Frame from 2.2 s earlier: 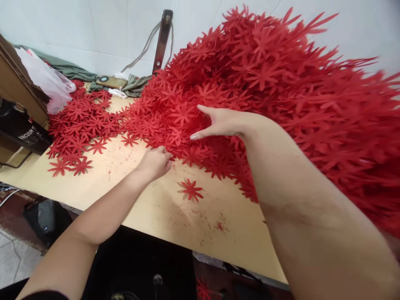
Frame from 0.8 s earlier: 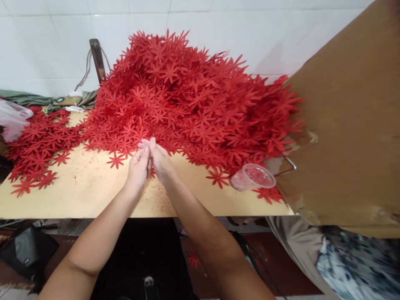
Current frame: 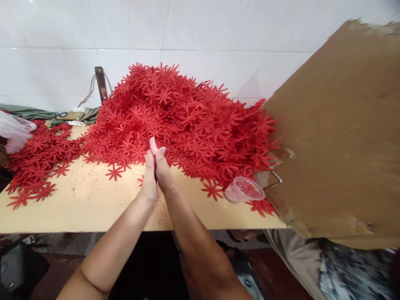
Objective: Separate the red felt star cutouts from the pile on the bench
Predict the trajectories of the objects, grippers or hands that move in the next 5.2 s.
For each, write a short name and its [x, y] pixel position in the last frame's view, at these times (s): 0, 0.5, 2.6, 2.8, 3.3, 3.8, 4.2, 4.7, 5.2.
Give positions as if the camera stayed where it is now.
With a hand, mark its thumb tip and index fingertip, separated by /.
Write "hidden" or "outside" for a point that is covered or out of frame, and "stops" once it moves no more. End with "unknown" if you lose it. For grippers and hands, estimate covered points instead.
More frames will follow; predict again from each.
small stack of red felt stars: hidden hidden hidden [161, 174] [149, 166] [139, 159] [141, 162] [141, 163] [141, 166]
left hand: [143, 152]/[155, 141] [140, 151]/[155, 138] [157, 148]/[152, 136] unknown

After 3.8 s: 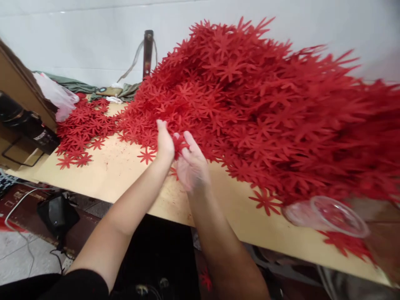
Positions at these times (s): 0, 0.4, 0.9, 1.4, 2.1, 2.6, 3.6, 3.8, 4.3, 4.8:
small stack of red felt stars: [179, 144] [182, 149] [181, 149] [180, 153] [200, 153] [203, 152] [183, 157] [183, 161] [184, 154] [193, 156]
left hand: [158, 123]/[166, 120] [185, 151]/[187, 146] [179, 148]/[173, 145] [183, 155]/[177, 155] [179, 152]/[170, 157] [172, 148]/[169, 155] [185, 153]/[185, 148] [180, 148]/[177, 150] [181, 150]/[172, 150] [186, 160]/[181, 153]
right hand: [182, 148]/[184, 134] [183, 146]/[187, 140] [176, 152]/[180, 146] unknown

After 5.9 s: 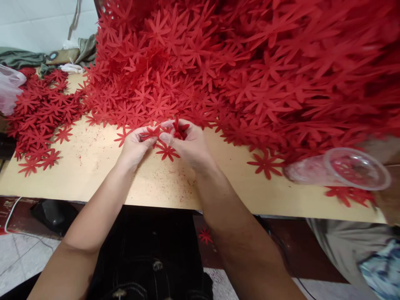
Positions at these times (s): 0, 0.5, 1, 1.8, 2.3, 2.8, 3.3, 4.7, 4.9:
small stack of red felt stars: [172, 131] [180, 130] [177, 134] [159, 129] [158, 129] [157, 129] [158, 126] [157, 133] [157, 130]
left hand: [160, 138]/[157, 131] [155, 121]/[149, 138] [148, 126]/[148, 120] [145, 123]/[141, 126] [156, 127]/[146, 128] [149, 130]/[140, 125] [149, 124]/[145, 131] [154, 123]/[149, 128] [149, 120]/[143, 124]
right hand: [158, 133]/[164, 130] [162, 125]/[169, 133] [174, 118]/[174, 128] [160, 135]/[161, 136] [161, 130]/[165, 139] [164, 125]/[168, 140] [162, 128]/[168, 134] [157, 132]/[159, 136] [165, 124]/[168, 135]

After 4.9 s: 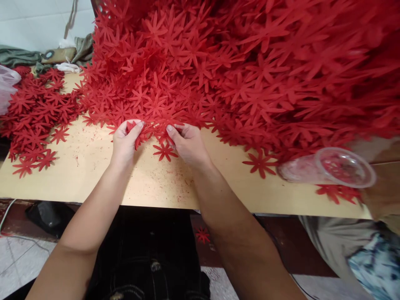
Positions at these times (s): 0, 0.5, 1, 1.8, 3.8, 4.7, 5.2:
small stack of red felt stars: [154, 130] [152, 128] [156, 135] [152, 130] [173, 122] [154, 129] [158, 129]
left hand: [146, 120]/[141, 124] [154, 128]/[145, 117] [162, 140]/[157, 117] [147, 131]/[145, 124] [130, 118]/[119, 110] [146, 127]/[141, 125] [156, 131]/[147, 125]
right hand: [162, 124]/[165, 136] [165, 126]/[169, 105] [153, 133]/[152, 127] [167, 120]/[167, 123] [170, 122]/[175, 121] [163, 125]/[170, 125] [170, 121]/[169, 115]

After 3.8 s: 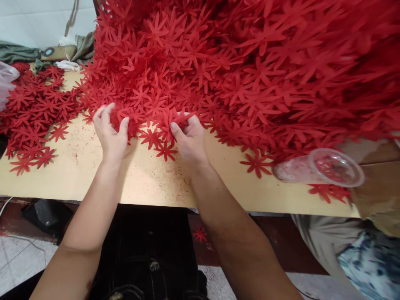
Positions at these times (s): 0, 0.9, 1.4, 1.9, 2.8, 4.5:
small stack of red felt stars: [173, 122] [154, 128] [158, 128] [154, 132] [159, 129] hidden
left hand: [130, 117]/[119, 109] [146, 126]/[142, 124] [156, 130]/[148, 125] [157, 125]/[152, 127] [149, 120]/[142, 126] unknown
right hand: [171, 121]/[175, 121] [164, 124]/[170, 124] [170, 121]/[169, 115] [151, 131]/[152, 131] [170, 114]/[173, 129] [156, 156]/[170, 114]

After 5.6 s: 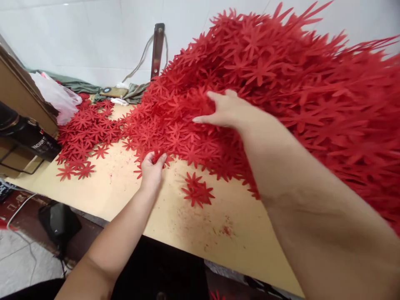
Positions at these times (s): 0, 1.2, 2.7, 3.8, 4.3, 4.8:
left hand: [167, 152]/[160, 155] [184, 160]/[180, 166] [158, 154]/[160, 153] [165, 159]/[168, 154] unknown
right hand: [194, 119]/[210, 92] [211, 151]/[217, 134] [157, 162]/[157, 144] [129, 76]/[137, 80] [102, 115]/[105, 111] [122, 125]/[121, 126]

